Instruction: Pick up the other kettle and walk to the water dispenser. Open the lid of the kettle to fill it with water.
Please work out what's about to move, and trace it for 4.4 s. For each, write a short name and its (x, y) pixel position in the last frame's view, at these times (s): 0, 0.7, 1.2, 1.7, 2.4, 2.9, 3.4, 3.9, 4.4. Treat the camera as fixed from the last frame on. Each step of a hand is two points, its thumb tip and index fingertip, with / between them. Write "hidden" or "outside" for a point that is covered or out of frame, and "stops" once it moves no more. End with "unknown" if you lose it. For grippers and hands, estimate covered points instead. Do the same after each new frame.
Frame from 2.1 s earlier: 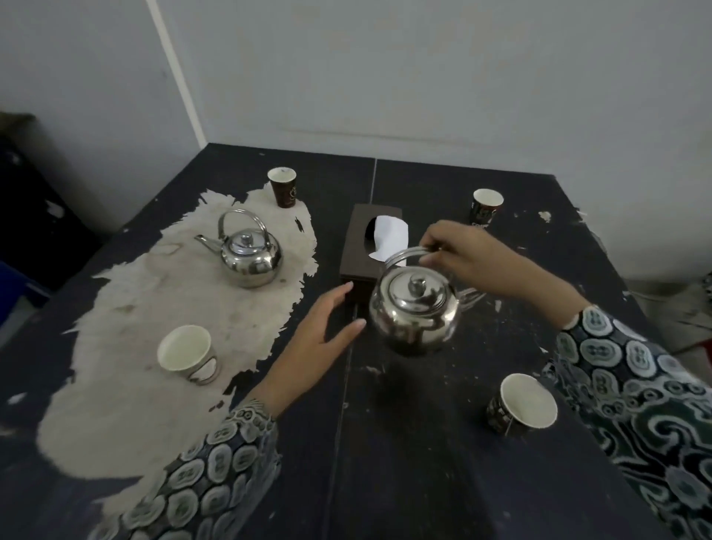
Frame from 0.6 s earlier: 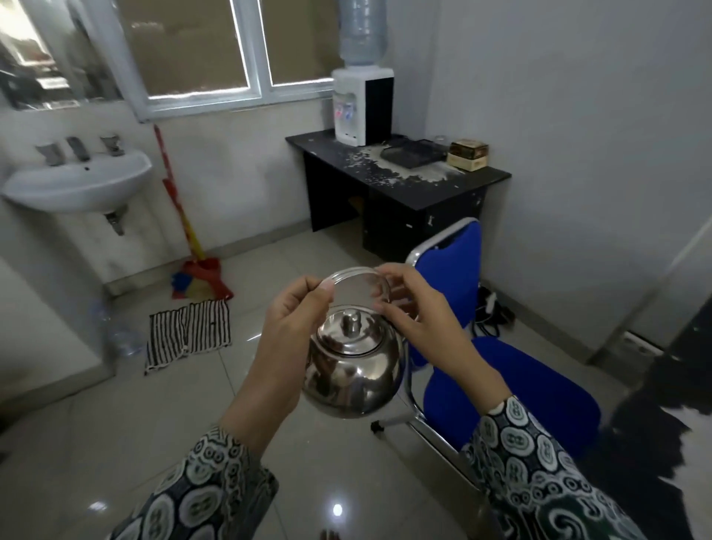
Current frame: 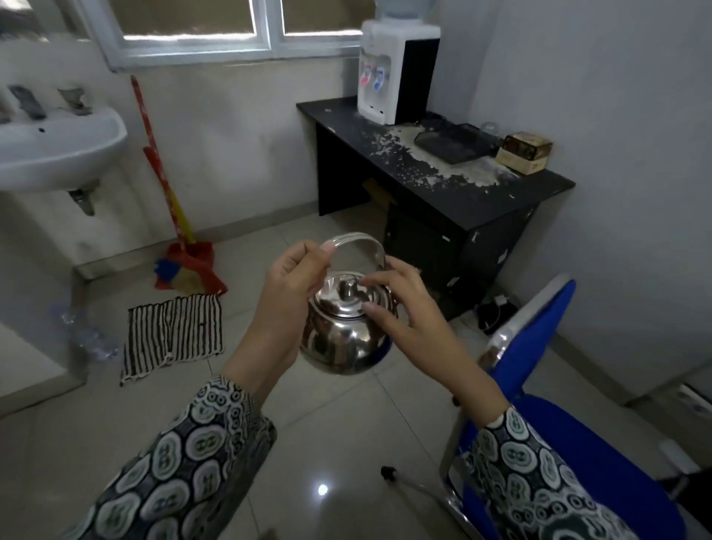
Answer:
stainless steel kettle: (346, 330) (288, 140) (329, 103) (348, 95) (369, 109) (372, 116) (372, 112) (374, 115) (374, 119)
steel kettle lid with knob: (347, 295) (292, 126) (331, 94) (351, 90) (372, 106) (374, 114) (373, 113) (375, 118) (375, 121)
left hand: (328, 235)/(322, 267) (290, 96)/(283, 103) (330, 73)/(323, 74) (355, 77)/(346, 79) (374, 98)/(370, 101) (373, 106)/(377, 107) (372, 112)/(377, 105) (374, 118)/(378, 111) (372, 124)/(378, 113)
right hand: (357, 300)/(352, 280) (297, 135)/(300, 131) (342, 100)/(339, 95) (364, 94)/(369, 90) (383, 109)/(384, 103) (385, 110)/(385, 103) (371, 107)/(375, 111) (372, 116)/(375, 119) (372, 124)/(377, 116)

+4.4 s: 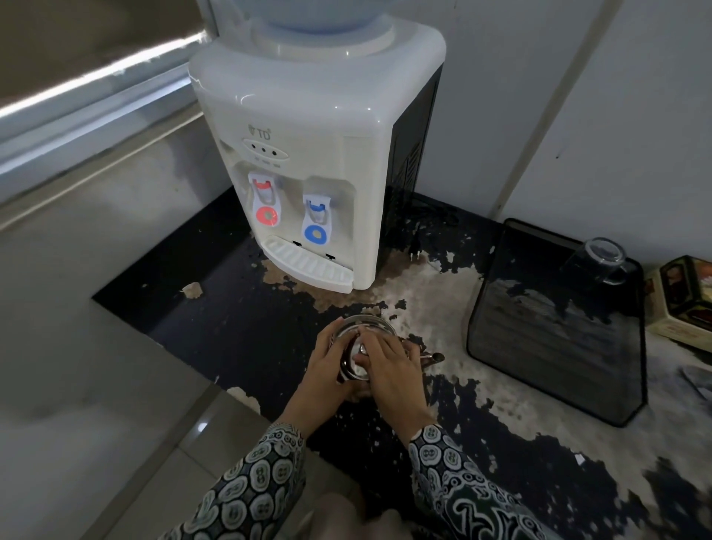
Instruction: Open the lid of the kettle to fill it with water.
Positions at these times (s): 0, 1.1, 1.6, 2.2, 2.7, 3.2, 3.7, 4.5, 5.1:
stainless steel kettle: (363, 356) (370, 363) (360, 365) (364, 349) (344, 340) (307, 316) (263, 255) (262, 242) (260, 245)
steel kettle lid with knob: (362, 352) (423, 343) stops
left hand: (369, 383)/(360, 327) (367, 386)/(353, 329) (341, 341)/(344, 329) (369, 331)/(344, 302) (331, 369)/(314, 308) (264, 315)/(260, 309) (225, 242)/(227, 240) (257, 263)/(235, 217) (256, 254)/(243, 221)
right hand: (358, 366)/(360, 336) (411, 311)/(413, 316) (374, 322)/(367, 318) (380, 324)/(388, 304) (354, 318)/(364, 311) (318, 311)/(334, 314) (280, 243)/(297, 255) (269, 251)/(291, 239) (284, 244)/(277, 226)

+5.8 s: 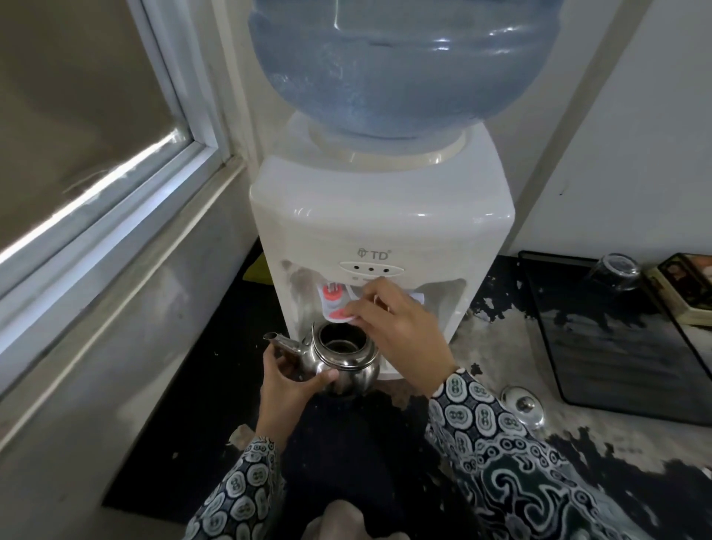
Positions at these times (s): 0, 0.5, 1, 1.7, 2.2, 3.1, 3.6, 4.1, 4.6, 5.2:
left hand: (344, 377)/(292, 338) (344, 378)/(292, 340) (343, 379)/(293, 342) (340, 368)/(296, 341) stops
right hand: (356, 317)/(352, 307) (373, 368)/(368, 356) (375, 366)/(368, 360) (371, 352)/(367, 350) (370, 354)/(366, 351) (367, 355)/(360, 342) (372, 353)/(362, 340) (375, 355)/(364, 341) (375, 357)/(365, 342) (366, 323)/(367, 303)

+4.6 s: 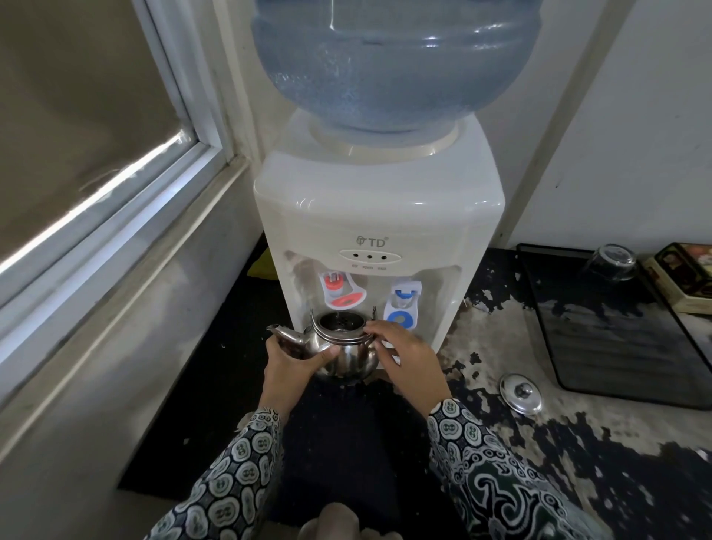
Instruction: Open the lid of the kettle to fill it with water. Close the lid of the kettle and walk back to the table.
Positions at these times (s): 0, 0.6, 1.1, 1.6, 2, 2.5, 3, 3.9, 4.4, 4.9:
stainless steel kettle: (342, 345) (343, 345) (342, 352) (347, 347) (347, 349) (381, 383) (457, 436) (473, 446) (469, 449) (469, 451)
steel kettle lid with knob: (520, 394) (520, 394) (520, 394) (520, 394) (520, 394) (520, 394) (520, 394) (514, 395) (462, 419) (461, 423)
red dispenser tap lever: (346, 297) (346, 297) (343, 316) (337, 310) stops
left hand: (335, 351)/(291, 331) (338, 352)/(293, 333) (341, 355)/(297, 334) (343, 361)/(298, 333) (353, 379)/(305, 352) (390, 424)/(334, 389) (471, 488)/(404, 443) (472, 479)/(440, 419) stops
right hand: (375, 342)/(365, 329) (365, 309)/(365, 289) (359, 330)/(351, 323) (388, 343)/(391, 339) (366, 340)/(376, 336) (400, 384)/(407, 370) (479, 442)/(487, 424) (522, 393)/(512, 384) (468, 424)/(458, 409) (471, 426)/(459, 413)

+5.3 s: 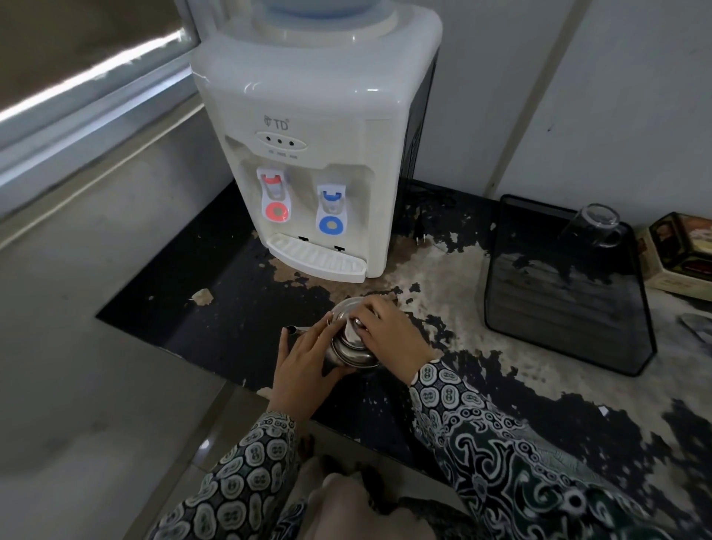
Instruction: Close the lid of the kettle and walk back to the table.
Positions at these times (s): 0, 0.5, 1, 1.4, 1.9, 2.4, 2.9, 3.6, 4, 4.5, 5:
stainless steel kettle: (355, 340) (356, 339) (360, 336) (362, 340) (364, 343) (385, 497) outside hidden hidden hidden hidden
steel kettle lid with knob: (355, 330) (357, 329) (361, 326) (361, 329) (363, 331) (386, 470) outside hidden hidden hidden hidden
left hand: (354, 363)/(342, 316) (352, 358)/(343, 308) (359, 357)/(342, 315) (349, 309)/(342, 324) (350, 315)/(351, 322) (379, 442)/(378, 458) unknown
right hand: (359, 326)/(358, 322) (359, 339)/(351, 317) (359, 332)/(355, 313) (358, 313)/(362, 311) (373, 311)/(364, 317) (406, 418)/(402, 429) outside unknown

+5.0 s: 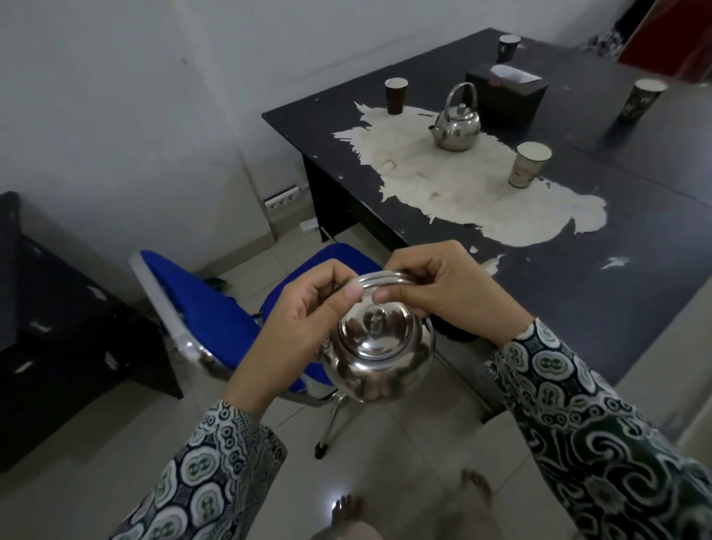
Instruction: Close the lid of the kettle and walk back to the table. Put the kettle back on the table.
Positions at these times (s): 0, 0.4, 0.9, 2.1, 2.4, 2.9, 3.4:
stainless steel kettle: (377, 349) (527, 270) (568, 190) (701, 101) (655, 92) (617, 88) (580, 80)
steel kettle lid with knob: (376, 325) (521, 252) (559, 178) (696, 87) (654, 87) (613, 83) (577, 76)
left hand: (364, 290)/(365, 309) (508, 208)/(503, 244) (549, 129)/(536, 165) (688, 76)/(672, 71) (663, 107)/(627, 90) (620, 105)/(587, 93) (590, 92)/(555, 87)
right hand: (370, 297)/(376, 299) (518, 231)/(514, 238) (565, 152)/(556, 168) (701, 64)/(686, 64) (656, 71)/(657, 63) (617, 70)/(615, 64) (609, 87)/(583, 82)

